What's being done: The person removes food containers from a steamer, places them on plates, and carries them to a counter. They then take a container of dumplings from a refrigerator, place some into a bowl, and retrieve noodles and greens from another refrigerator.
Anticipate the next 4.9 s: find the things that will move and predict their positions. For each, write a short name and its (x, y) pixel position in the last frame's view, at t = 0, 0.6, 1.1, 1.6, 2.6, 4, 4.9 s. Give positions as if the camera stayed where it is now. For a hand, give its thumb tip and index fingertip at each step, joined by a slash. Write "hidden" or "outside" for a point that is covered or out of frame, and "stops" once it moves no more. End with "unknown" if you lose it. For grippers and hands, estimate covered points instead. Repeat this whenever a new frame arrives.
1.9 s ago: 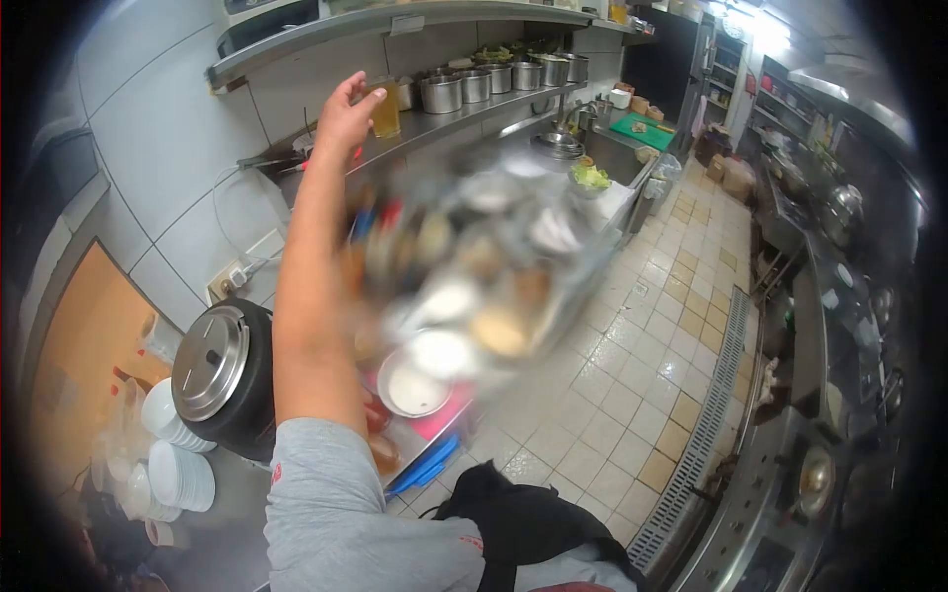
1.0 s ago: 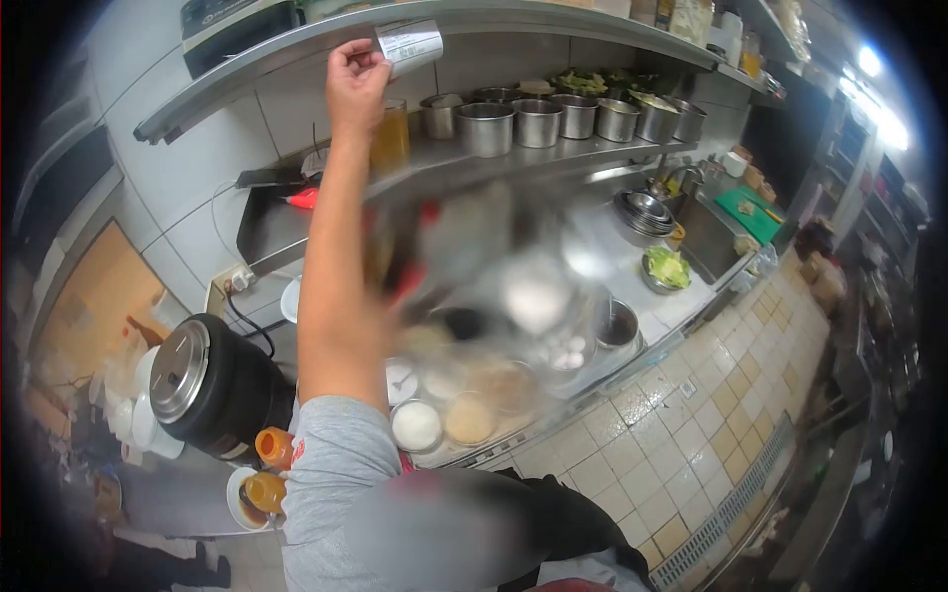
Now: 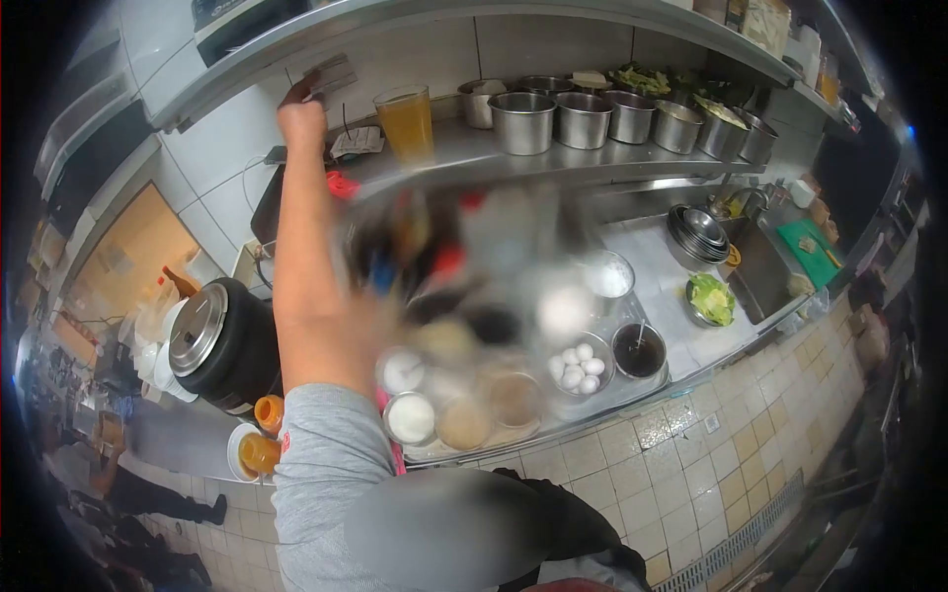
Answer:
small steel bowl: (704, 228) (704, 228) (704, 228) (710, 227) hidden (821, 256) (821, 256)
dark refrigerator door: (871, 324) (871, 324) (871, 324) (871, 324) (871, 324) (870, 235) (883, 269)
left hand: (319, 90)/(317, 70) (321, 127)/(316, 118) (660, 241)/(662, 212) (733, 238)/(716, 217) (821, 278)/(820, 274) (877, 240)/(871, 225) (852, 253)/(848, 254)
right hand: (628, 549)/(627, 547) (616, 577)/(614, 575) (694, 541)/(692, 539) (773, 440)/(772, 439) (832, 380)/(830, 383) (881, 349)/(880, 352) (911, 286)/(907, 286)

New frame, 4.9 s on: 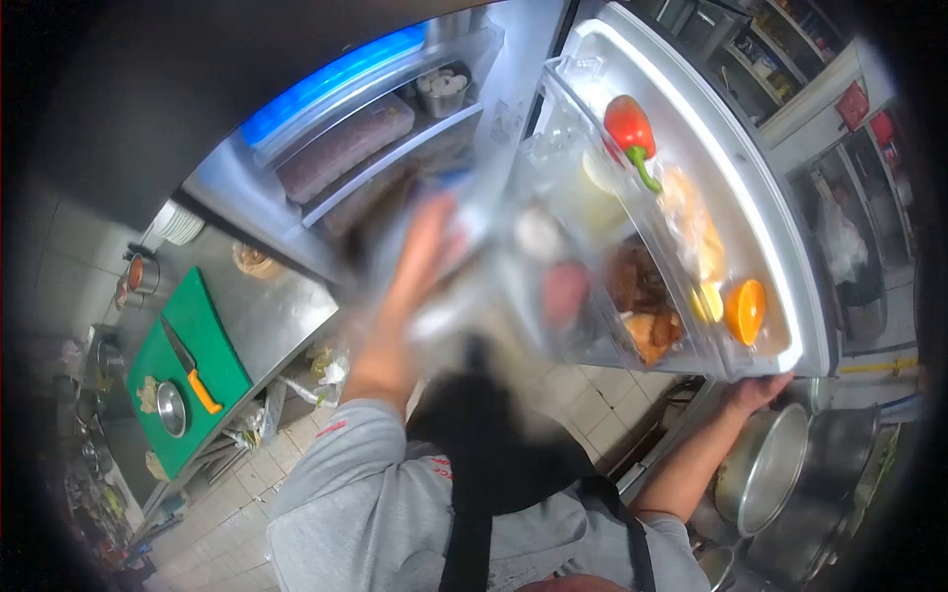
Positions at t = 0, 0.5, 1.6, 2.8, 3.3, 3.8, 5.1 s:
dark refrigerator door: (667, 222) (677, 215) (669, 210) (504, 312) stops
clear plastic container of dumplings: hidden hidden (445, 162) (312, 500) (237, 525) (194, 513) (170, 454)
clear plastic wrap: hidden hidden hidden (306, 497) (233, 522) (194, 513) (181, 422)
clump of white dumplings: hidden hidden hidden hidden hidden (169, 470) (170, 399)
left hand: (448, 212)/(448, 210) (429, 164)/(427, 164) (433, 172)/(435, 171) (333, 530)/(332, 533) (266, 563)/(267, 566) (208, 552)/(208, 552) (175, 499)/(173, 491)
right hand: (786, 372)/(776, 341) (804, 345)/(798, 328) (805, 308)/(797, 301) (287, 481)/(264, 477) (202, 494)/(190, 499) (170, 486)/(156, 478) (172, 410)/(174, 404)

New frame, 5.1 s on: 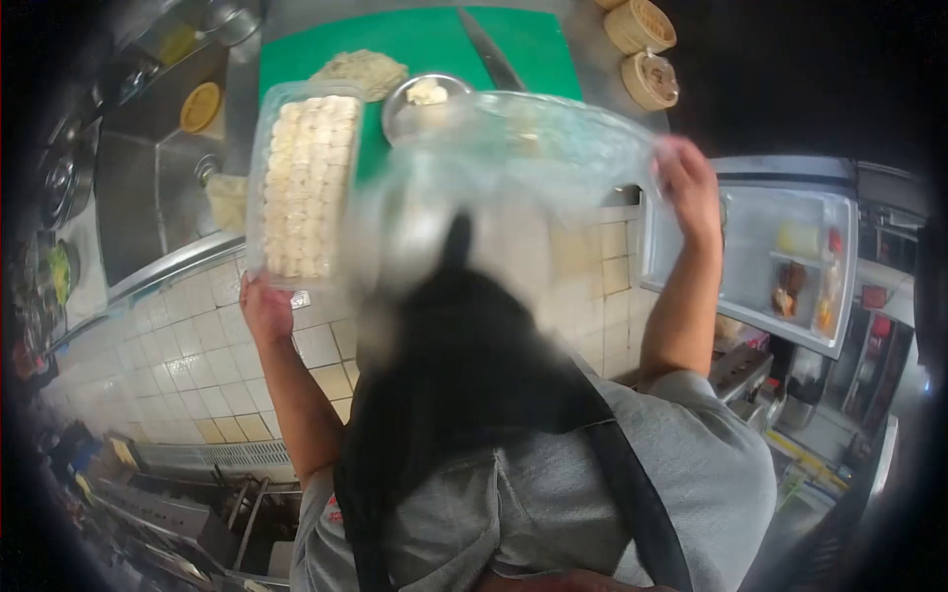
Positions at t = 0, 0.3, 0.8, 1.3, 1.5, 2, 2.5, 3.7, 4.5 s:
clear plastic container of dumplings: (307, 185) (309, 179) (311, 186) (329, 203) (324, 191) (305, 185) (320, 190) stops
clear plastic wrap: (533, 148) (602, 203) (561, 199) hidden hidden hidden hidden hidden hidden
left hand: (261, 271)/(259, 254) (274, 267)/(273, 251) (298, 279)/(300, 271) (286, 261)/(288, 253) (278, 231)/(274, 221) (282, 233)/(282, 219) (271, 153)/(259, 146) (272, 142)/(272, 138) (276, 144)/(274, 141)
right hand: (662, 151)/(654, 145) (655, 222)/(651, 218) (587, 189)/(597, 182) (587, 213)/(585, 210) (559, 214)/(555, 219) (352, 236)/(352, 231) (315, 139)/(309, 125) (352, 82)/(354, 76) (349, 89)/(344, 82)

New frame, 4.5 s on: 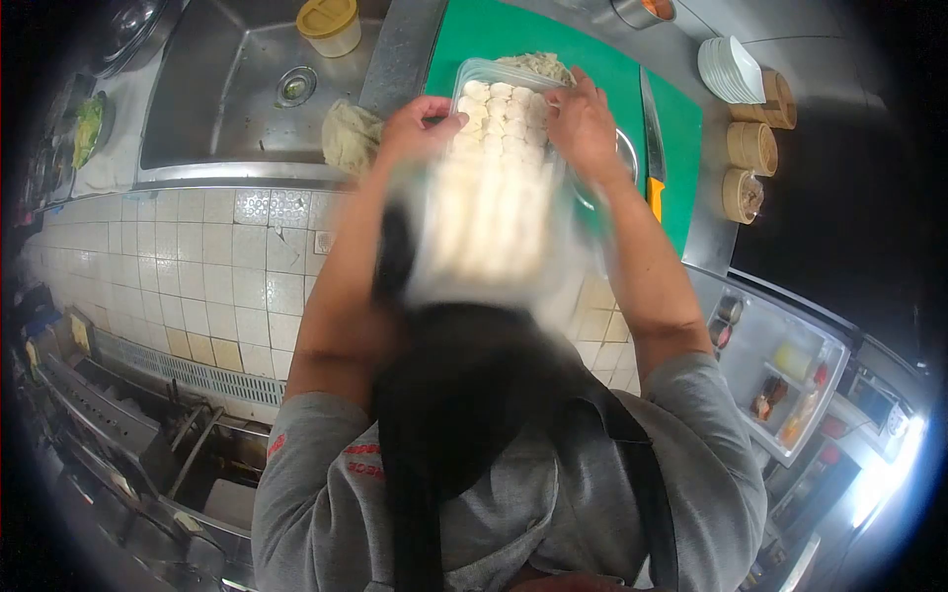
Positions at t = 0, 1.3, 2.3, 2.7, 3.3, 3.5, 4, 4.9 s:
clear plastic container of dumplings: (490, 186) (488, 187) (491, 195) (496, 201) (501, 194) (500, 196) (501, 197) (510, 202)
left hand: (461, 113)/(451, 106) (458, 114)/(451, 108) (445, 116)/(441, 113) (452, 122)/(445, 114) (457, 118)/(464, 78) (468, 119)/(470, 82) (486, 124)/(480, 87) (501, 131)/(496, 99)
right hand: (559, 105)/(553, 94) (467, 118)/(484, 90) (466, 112)/(475, 79) (465, 126)/(478, 93) (487, 114)/(486, 88) (506, 108)/(501, 90) (538, 112)/(532, 85) (517, 96)/(515, 104)

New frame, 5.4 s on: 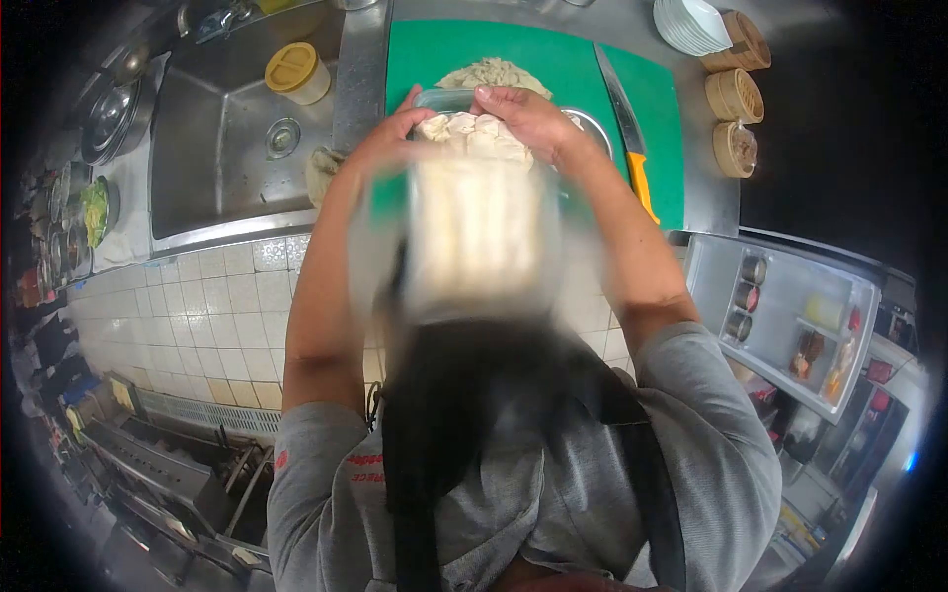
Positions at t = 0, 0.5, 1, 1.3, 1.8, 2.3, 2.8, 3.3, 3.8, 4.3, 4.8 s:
clear plastic container of dumplings: (477, 207) (476, 206) (478, 211) (478, 211) (478, 211) (478, 211) (478, 211) (468, 205) (567, 216) (748, 341) (798, 269)
clump of white dumplings: (489, 133) (475, 129) (494, 110) (496, 114) (516, 108) (562, 110) (574, 152) (579, 165) stops
white dumpling: (441, 129) (448, 122) (455, 115) (460, 111) (464, 116) (464, 104) (479, 126) (479, 124) (479, 124) hidden hidden
left hand: (445, 147)/(448, 116) (442, 131)/(445, 116) (454, 119)/(437, 76) (482, 127)/(477, 95) (490, 125)/(478, 102) (484, 110)/(470, 87) (486, 137)/(489, 107) (442, 269)/(425, 221) (521, 350)/(497, 258) (723, 343)/(735, 310) (784, 274)/(791, 253)
right hand: (475, 90)/(471, 111) (469, 146)/(472, 108) (502, 127)/(499, 100) (497, 127)/(492, 101) (516, 111)/(520, 93) (578, 103)/(581, 88) (596, 165)/(605, 145) (604, 235)/(604, 227) (641, 334)/(641, 327) (708, 401)/(708, 397) (743, 402)/(742, 401)

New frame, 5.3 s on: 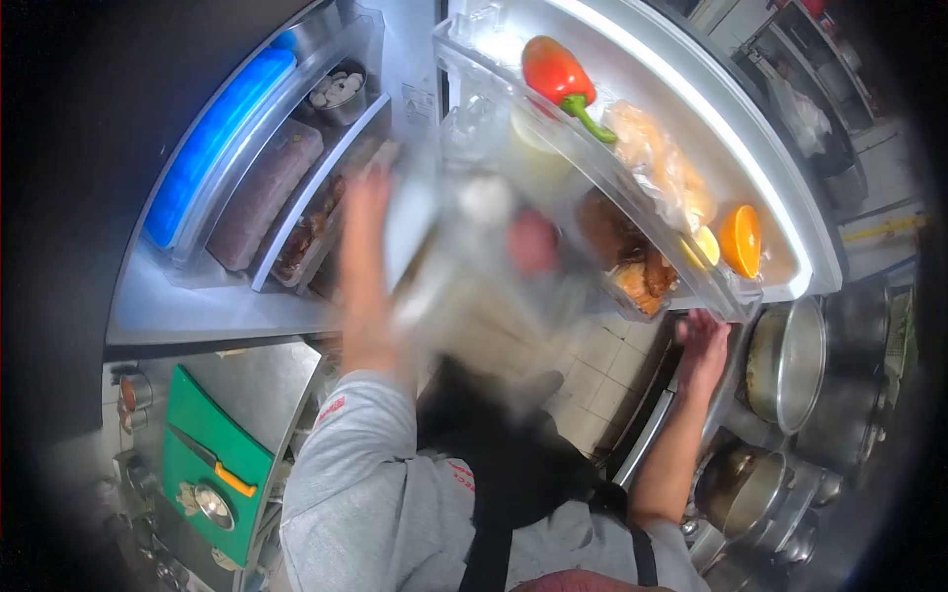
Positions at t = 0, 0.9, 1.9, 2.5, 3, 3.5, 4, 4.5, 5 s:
grey refrigerator door with towel on handle: hidden (665, 62) (694, 16) (690, 38) (688, 49) (683, 42) (694, 51) (691, 35) (620, 42)
bundle of pale noodles: hidden hidden outside outside outside outside (522, 26) (538, 100) (537, 273)
left hand: (377, 173)/(356, 165) (445, 443)/(440, 438) (545, 189)/(531, 187) (554, 50)/(547, 45) (522, 77)/(517, 70) outside outside (557, 100)/(545, 98) (555, 282)/(537, 281)
right hand: (721, 321)/(708, 304) (658, 94)/(648, 67) (723, 48)/(724, 50) (754, 70)/(756, 73) (755, 77)/(757, 80) (754, 75)/(756, 79) (761, 80)/(764, 84) (754, 61)/(755, 63) (647, 12)/(642, 5)

